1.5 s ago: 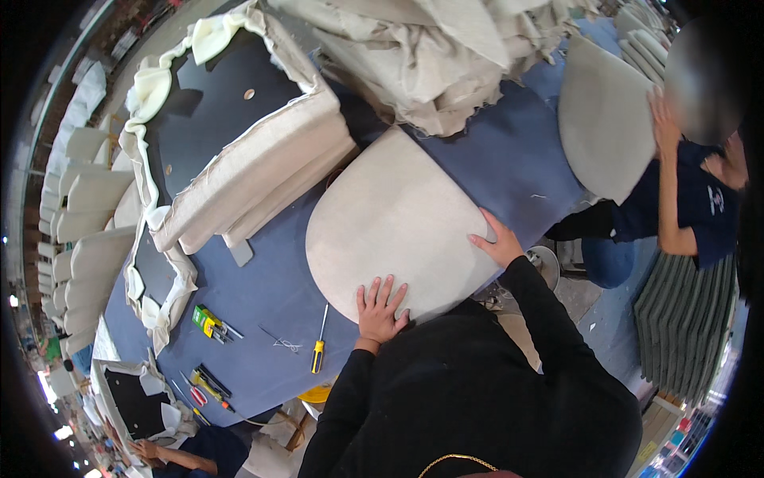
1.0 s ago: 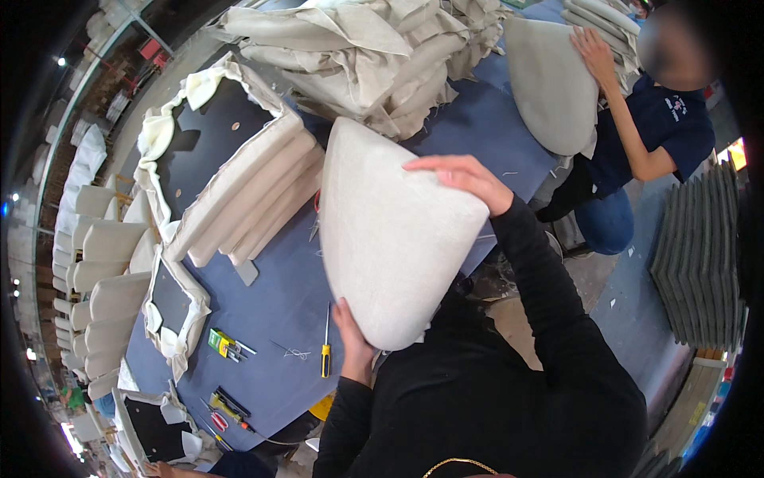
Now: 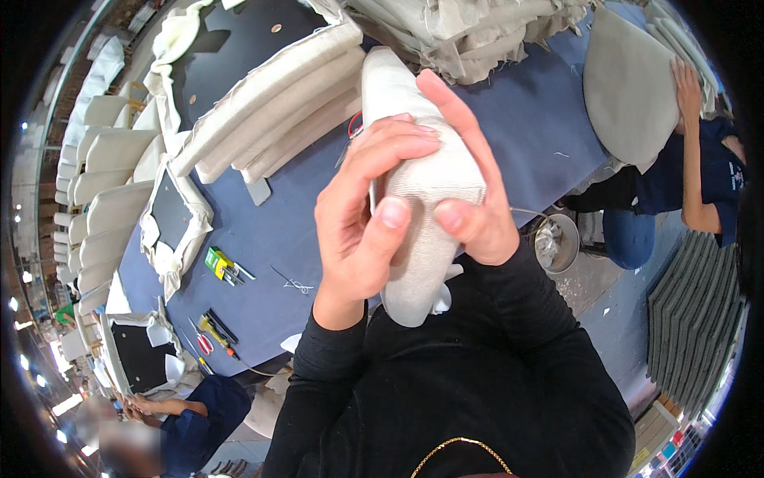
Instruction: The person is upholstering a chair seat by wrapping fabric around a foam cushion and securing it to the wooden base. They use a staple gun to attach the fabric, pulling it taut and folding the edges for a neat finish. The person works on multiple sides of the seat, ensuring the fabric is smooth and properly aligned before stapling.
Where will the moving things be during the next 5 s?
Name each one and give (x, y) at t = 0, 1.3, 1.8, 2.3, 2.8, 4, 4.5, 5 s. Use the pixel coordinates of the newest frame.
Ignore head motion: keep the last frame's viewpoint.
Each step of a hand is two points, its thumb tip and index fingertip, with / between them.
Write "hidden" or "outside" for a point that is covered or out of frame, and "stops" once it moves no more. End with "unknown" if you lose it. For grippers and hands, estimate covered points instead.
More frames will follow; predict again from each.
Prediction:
beige upholstered chair seat: (418, 185) (395, 168) (440, 170) (442, 173) (450, 176) (338, 233) (270, 319) (256, 311)
yellow pneumatic staple gun: hidden (525, 156) (559, 261) (528, 261) (530, 234) hidden (502, 205) (502, 205)
left hand: (404, 206)/(420, 144) (444, 180)/(404, 60) (473, 183)/(461, 61) (456, 180)/(451, 63) (469, 179)/(465, 64) (240, 265)/(232, 249) (221, 353)/(206, 269) (293, 309)/(246, 287)
right hand: (436, 212)/(422, 88) (519, 184)/(526, 171) (546, 288)/(556, 225) (530, 282)/(539, 212) (544, 260)/(557, 211) (428, 265)/(402, 199) (313, 333)/(267, 258) (275, 337)/(206, 237)

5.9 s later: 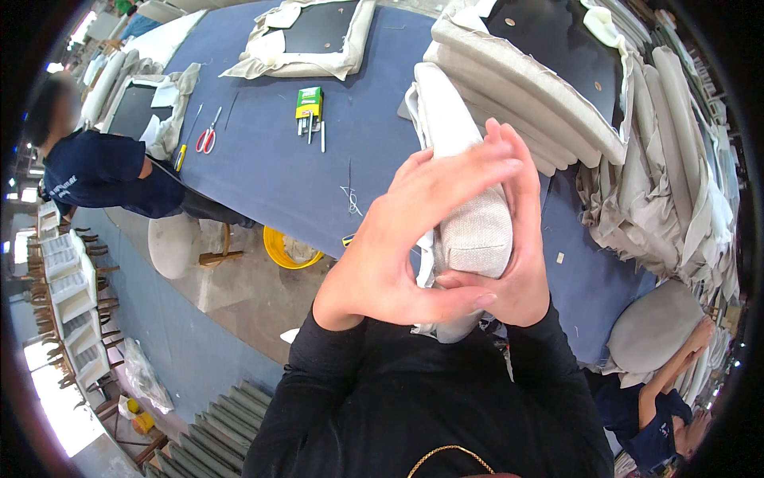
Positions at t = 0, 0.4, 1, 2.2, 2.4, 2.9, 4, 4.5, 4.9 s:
beige upholstered chair seat: (466, 203) (473, 194) (451, 209) (514, 231) (540, 251) (559, 255) (524, 258) (530, 237) (530, 265)
yellow pneumatic staple gun: (544, 325) (544, 325) (544, 325) (550, 311) (627, 348) (627, 377) (553, 300) hidden hidden
yellow-handled screwdriver: (350, 240) (350, 240) (350, 240) (350, 240) (350, 240) (350, 240) (350, 240) (350, 240) (386, 230)
left hand: (483, 291)/(514, 169) (490, 310)/(528, 270) (478, 289)/(492, 200) (527, 288)/(551, 196) (545, 290)/(578, 207) (551, 285)/(593, 219) (530, 287)/(541, 201) (521, 307)/(529, 269) (382, 246)/(383, 231)
right hand: (429, 283)/(506, 125) (468, 270)/(526, 142) (437, 328)/(470, 217) (551, 292)/(549, 296) (592, 329)/(596, 317) (594, 350)/(605, 335) (532, 303)/(553, 296) (559, 304)/(601, 275) (595, 328)/(637, 284)

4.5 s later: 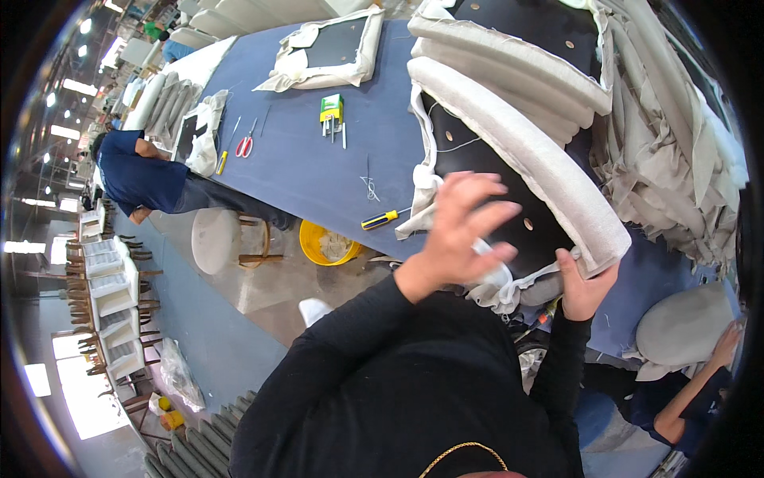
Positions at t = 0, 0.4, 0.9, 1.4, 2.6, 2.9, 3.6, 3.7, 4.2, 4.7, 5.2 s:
beige upholstered chair seat: (513, 185) (517, 211) (523, 229) (564, 254) (603, 283) (601, 281) (598, 291) (598, 292) (595, 293) (595, 295) (586, 269)
long metal upholstery needle: (368, 166) (368, 166) hidden hidden (595, 235) (647, 389) (547, 312) (547, 313) (548, 313) (545, 303) hidden
yellow-handled screwdriver: (386, 217) (398, 212) (404, 184) stops
left hand: (506, 248)/(502, 202) (399, 232)/(400, 218) (373, 189)/(368, 185) (359, 169)/(353, 168) (581, 322)/(623, 307) (590, 326)/(624, 307) (599, 342)/(629, 324) (599, 342)/(630, 325) (598, 346)/(627, 330) (597, 344)/(626, 328) (579, 318)/(611, 297)
right hand: (557, 252)/(601, 219) (596, 269)/(638, 216) (601, 252)/(620, 225) (592, 254)/(621, 228) (668, 284)/(661, 237) (682, 373)/(692, 338) (618, 361)/(637, 334) (619, 362)/(637, 335) (617, 367)/(634, 348) (619, 360)/(635, 339) (633, 253)/(616, 246)

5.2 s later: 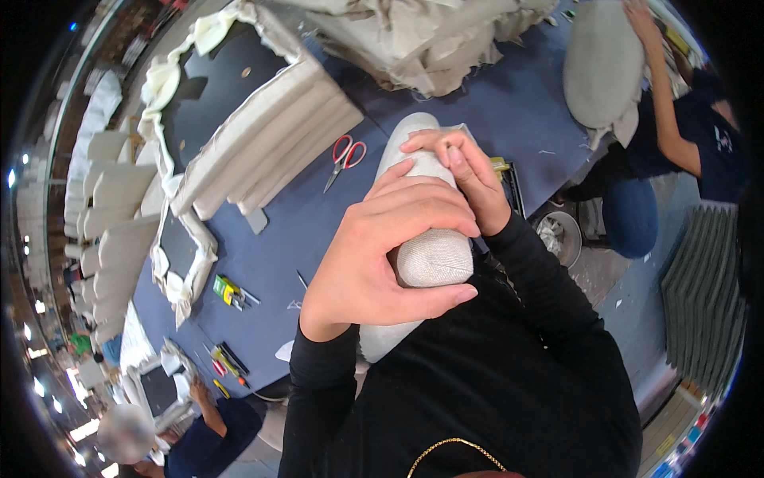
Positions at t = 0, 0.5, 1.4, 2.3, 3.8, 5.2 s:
beige upholstered chair seat: (418, 239) (374, 220) (399, 214) (393, 269) (432, 231) (364, 214)
left hand: (453, 290)/(463, 232) (410, 275)/(415, 220) (355, 300)/(332, 280) (466, 324)/(455, 254) (524, 238)/(522, 198) (405, 326)/(387, 281)
right hand: (450, 151)/(436, 162) (411, 130)/(402, 145) (482, 96)/(474, 86) (495, 98)/(470, 102) (545, 249)/(536, 230) (486, 145)/(483, 139)

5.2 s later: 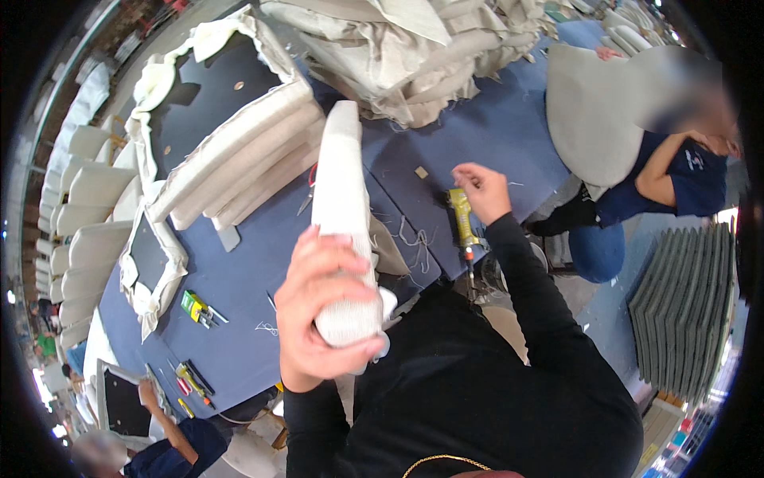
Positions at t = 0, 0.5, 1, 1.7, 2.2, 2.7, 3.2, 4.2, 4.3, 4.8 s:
beige upholstered chair seat: (346, 233) (364, 244) (412, 230) (413, 221) (414, 219) (398, 217) (402, 219) (361, 220) (359, 203) (290, 236)
left hand: (383, 341)/(367, 297) (328, 284)/(324, 264) (331, 262)/(308, 257) (393, 272)/(378, 239) (393, 277)/(384, 248) (402, 272)/(394, 245) (332, 255)/(327, 256) (330, 295)/(300, 244) (355, 299)/(299, 243) (272, 328)/(240, 292)
right hand: (458, 174)/(456, 169) (404, 168)/(400, 145) (448, 182)/(460, 171) (516, 266)/(505, 250) (497, 233)/(490, 228) (418, 147)/(431, 135) (458, 184)/(466, 162) (380, 112)/(364, 105) (367, 113)/(351, 105) (365, 130)/(361, 122)

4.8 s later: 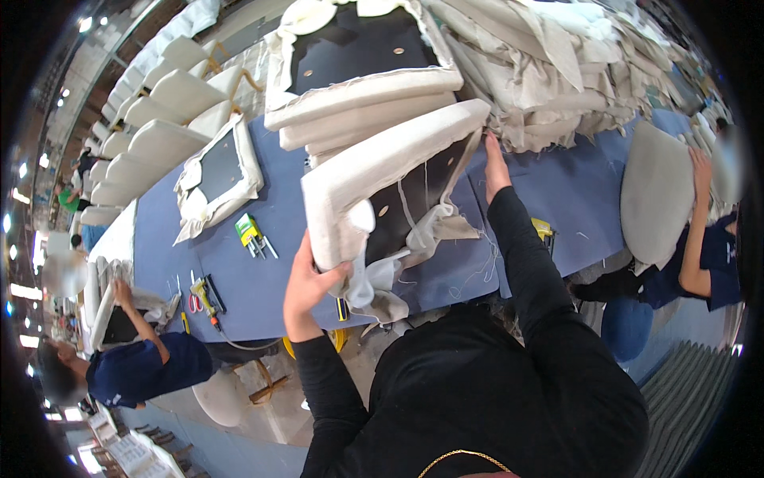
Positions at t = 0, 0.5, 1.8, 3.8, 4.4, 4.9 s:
beige upholstered chair seat: (388, 197) (388, 274) (361, 40) stops
left hand: (348, 267)/(329, 223) (314, 327)/(308, 312) (265, 91)/(271, 95) (377, 289)/(370, 267) (399, 230)/(394, 212) (498, 6)/(498, 25)
right hand: (483, 136)/(477, 129) (479, 218)/(462, 216) (438, 61)/(459, 41) (488, 310)/(488, 308) (564, 273)/(560, 275) (570, 256)/(572, 273)

